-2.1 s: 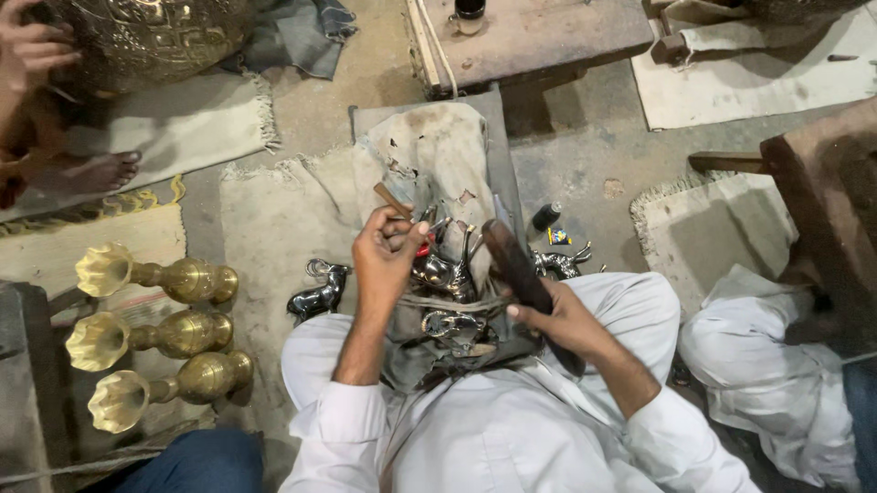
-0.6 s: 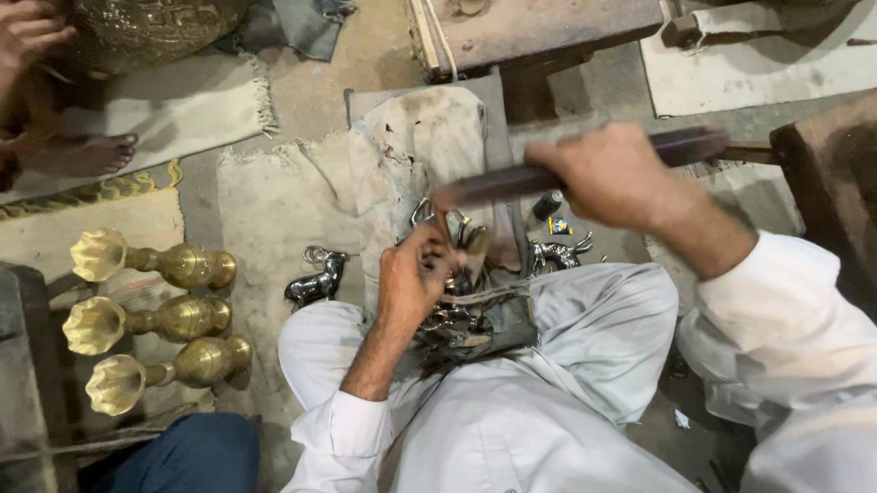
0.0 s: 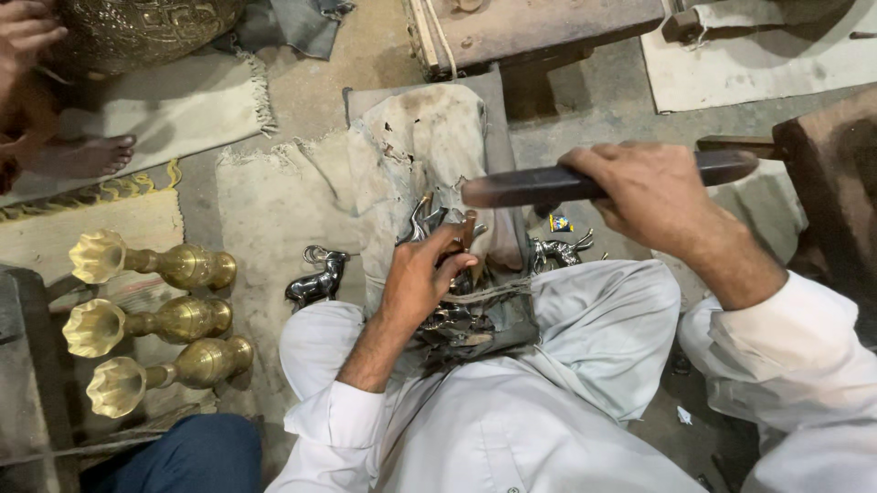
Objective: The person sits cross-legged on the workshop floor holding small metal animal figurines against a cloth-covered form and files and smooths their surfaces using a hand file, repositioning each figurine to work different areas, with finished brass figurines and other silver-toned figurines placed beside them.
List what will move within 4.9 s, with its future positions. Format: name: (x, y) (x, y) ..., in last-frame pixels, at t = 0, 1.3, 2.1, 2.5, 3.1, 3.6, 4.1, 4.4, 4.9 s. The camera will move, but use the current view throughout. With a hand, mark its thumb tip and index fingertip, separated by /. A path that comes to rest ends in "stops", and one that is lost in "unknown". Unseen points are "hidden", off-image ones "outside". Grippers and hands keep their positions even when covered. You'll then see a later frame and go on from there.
dark wooden striking stick: (610, 178) (599, 208) (577, 179) (567, 162) (573, 173) (542, 153) (563, 174) (507, 263) (505, 288)
small engraving chisel: (465, 238) (476, 248) (458, 238) (439, 239) (439, 253) (436, 255) (427, 259) (384, 300) (401, 285)
left hand: (472, 257)/(465, 227) (473, 265)/(476, 237) (460, 257)/(452, 233) (456, 257)/(438, 244) (453, 268)/(436, 252) (452, 266)/(433, 252) (447, 269)/(429, 260) (398, 299)/(395, 283) (437, 318)/(415, 282)
right hand: (598, 199)/(573, 163) (607, 236)/(595, 200) (574, 200)/(558, 167) (556, 174)/(529, 152) (558, 187)/(535, 157) (558, 173)/(537, 146) (547, 185)/(525, 172) (498, 299)/(501, 250) (476, 309)/(490, 283)

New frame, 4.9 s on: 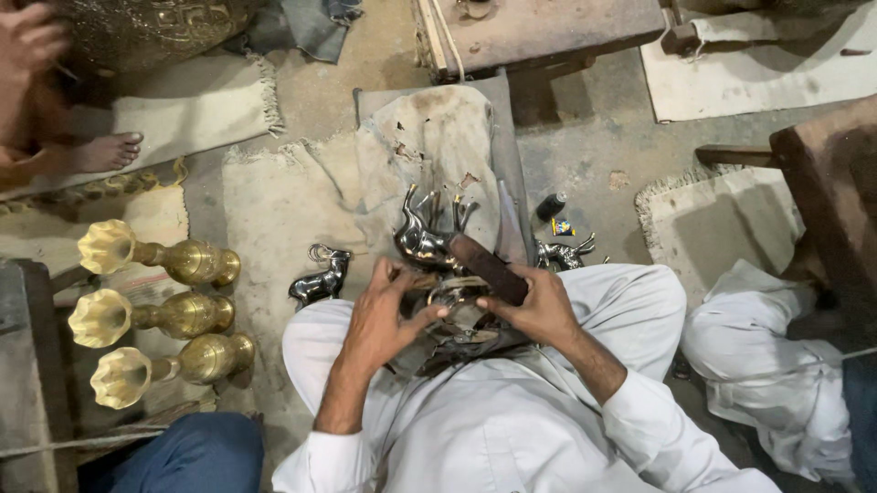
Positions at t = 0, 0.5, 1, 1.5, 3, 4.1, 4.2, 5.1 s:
dark wooden striking stick: (510, 286) (529, 282) (548, 281) (558, 240) (615, 215) (597, 166) (579, 167) (621, 218)
small engraving chisel: (408, 281) (387, 263) (412, 228) (446, 240) (487, 236) (452, 227) (453, 228) (489, 233)
left hand: (444, 313)/(422, 278) (396, 278)/(395, 254) (434, 246)/(419, 219) (461, 247)/(448, 229) (485, 250)/(489, 227) (467, 245)/(453, 227) (468, 247)/(455, 226) (485, 258)/(492, 231)
right hand: (481, 306)/(495, 281) (503, 301)/(513, 289) (523, 296)/(527, 286) (541, 259)/(549, 222) (615, 231)/(599, 193) (583, 182)/(562, 158) (577, 185)/(559, 146) (613, 233)/(607, 198)

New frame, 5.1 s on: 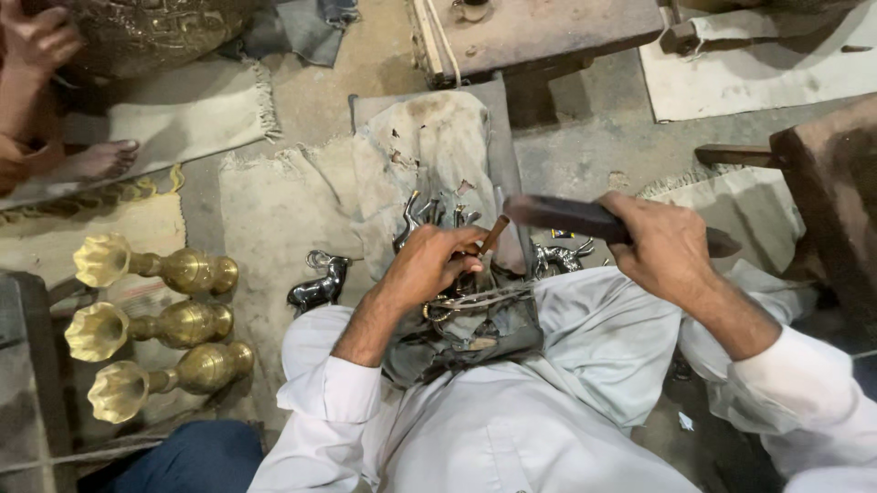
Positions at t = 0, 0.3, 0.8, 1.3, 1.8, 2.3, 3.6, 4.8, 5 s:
dark wooden striking stick: (619, 226) (628, 241) (570, 177) (592, 192) (608, 195) (622, 242) (565, 188) (627, 232) (605, 214)
small engraving chisel: (486, 242) (466, 238) (458, 244) (447, 246) (463, 244) (494, 259) (454, 254) (465, 255) (465, 260)
left hand: (482, 267)/(490, 240) (473, 262)/(469, 234) (465, 265)/(456, 240) (461, 265)/(450, 245) (470, 265)/(464, 236) (485, 281)/(495, 252) (462, 275)/(453, 250) (469, 277)/(467, 249) (465, 276)/(464, 251)
right hand: (611, 241)/(605, 206) (617, 258)/(593, 221) (574, 202)/(553, 162) (580, 214)/(556, 180) (600, 211)/(575, 172) (619, 256)/(609, 218) (566, 208)/(549, 168) (602, 254)/(616, 230) (589, 235)/(607, 210)

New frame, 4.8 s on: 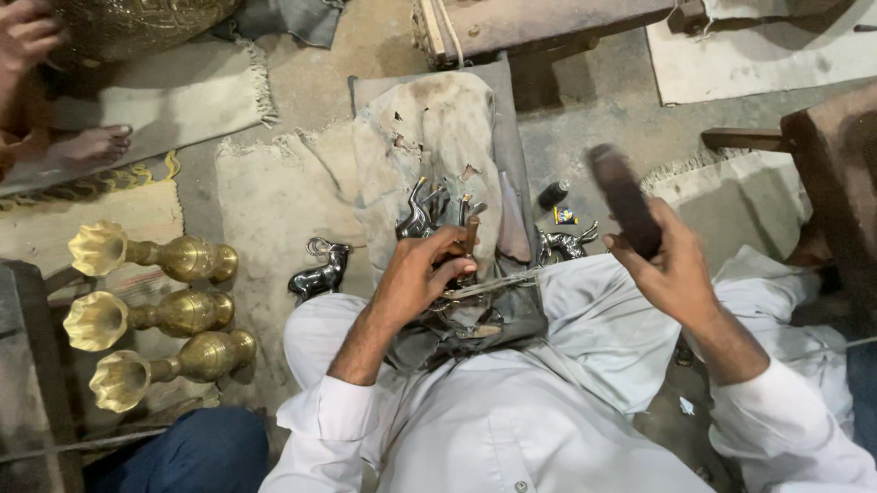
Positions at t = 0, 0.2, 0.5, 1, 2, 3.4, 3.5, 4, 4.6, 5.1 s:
dark wooden striking stick: (634, 219) (613, 201) (590, 184) (572, 205) (611, 156) (555, 151) (542, 151) (595, 148) (573, 154) (515, 126)
small engraving chisel: (469, 242) (469, 248) (466, 243) (439, 248) (466, 221) (432, 245) (433, 246) (473, 225) (454, 229) (440, 240)
left hand: (473, 265)/(471, 236) (469, 265)/(468, 239) (472, 263)/(462, 237) (458, 246)/(441, 237) (474, 242)/(464, 217) (460, 253)/(441, 245) (462, 252)/(443, 244) (478, 248)/(472, 221) (470, 249)/(452, 227) (465, 252)/(445, 245)
right hand: (609, 242)/(623, 217) (597, 222)/(615, 197) (597, 214)/(577, 168) (564, 231)/(555, 193) (598, 168)/(567, 140) (551, 175)/(510, 144) (543, 177)/(504, 143) (595, 171)/(566, 129) (581, 179)/(556, 136) (528, 148)/(495, 128)

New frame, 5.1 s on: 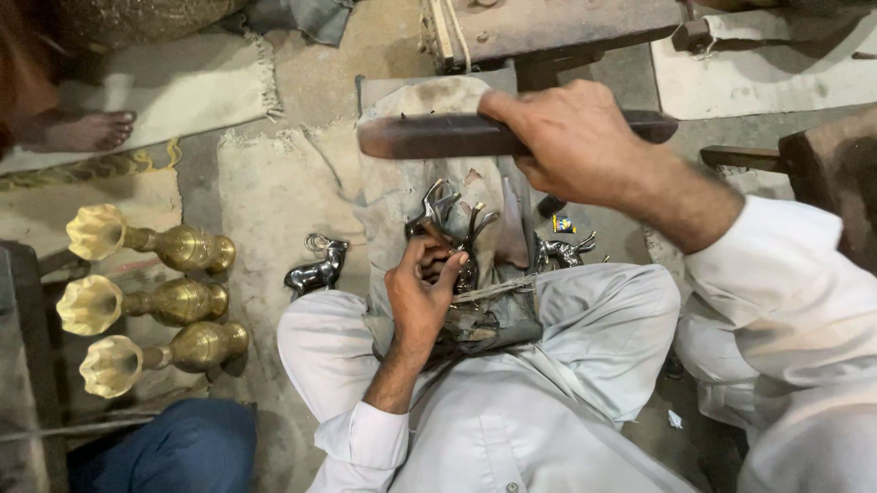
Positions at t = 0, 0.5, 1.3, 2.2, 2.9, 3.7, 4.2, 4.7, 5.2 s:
dark wooden striking stick: (518, 133) (543, 156) (625, 195) (542, 155) (608, 172) (626, 234) (593, 222) (589, 169) (585, 207)
small engraving chisel: (438, 241) (440, 253) (467, 235) (437, 255) (471, 241) (503, 258) (454, 251) (451, 246) (420, 262)
left hand: (463, 254)/(444, 246) (464, 259)/(446, 248) (475, 258)/(468, 230) (463, 263)/(443, 255) (479, 265)/(469, 241) (491, 277)/(500, 248) (464, 265)/(455, 242) (468, 267)/(453, 250) (446, 268)/(434, 250)
right hand: (529, 155)/(499, 134) (547, 173)/(514, 139) (617, 219)/(591, 185) (537, 179)/(508, 157) (599, 192)/(576, 161) (617, 254)/(627, 226) (591, 243)/(578, 202) (571, 191)/(546, 160) (577, 231)/(561, 190)

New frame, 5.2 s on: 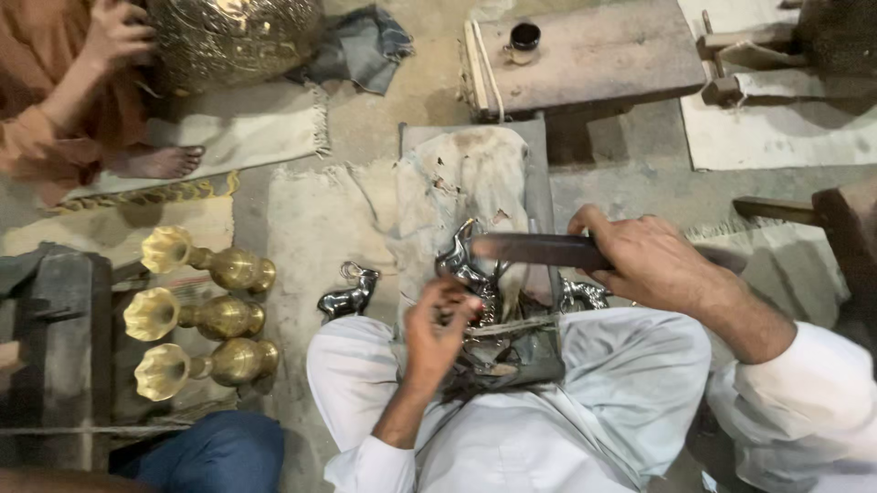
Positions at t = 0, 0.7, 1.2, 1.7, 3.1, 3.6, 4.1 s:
dark wooden striking stick: (607, 253) (591, 339) (534, 225) (588, 209) (620, 230) (620, 267) (621, 289)
small engraving chisel: (447, 296) (425, 256) (429, 260) (477, 254) (472, 260) (489, 274) (497, 278)
left hand: (471, 303)/(460, 285) (447, 274)/(433, 254) (453, 270)/(435, 261) (478, 273)/(474, 242) (473, 274)/(473, 245) (470, 291)/(491, 261) (463, 295)/(496, 267)
right hand: (599, 276)/(583, 236) (578, 337)/(562, 324) (535, 243)/(529, 207) (589, 230)/(566, 187) (606, 244)/(589, 201) (619, 280)/(608, 240) (622, 295)/(617, 262)

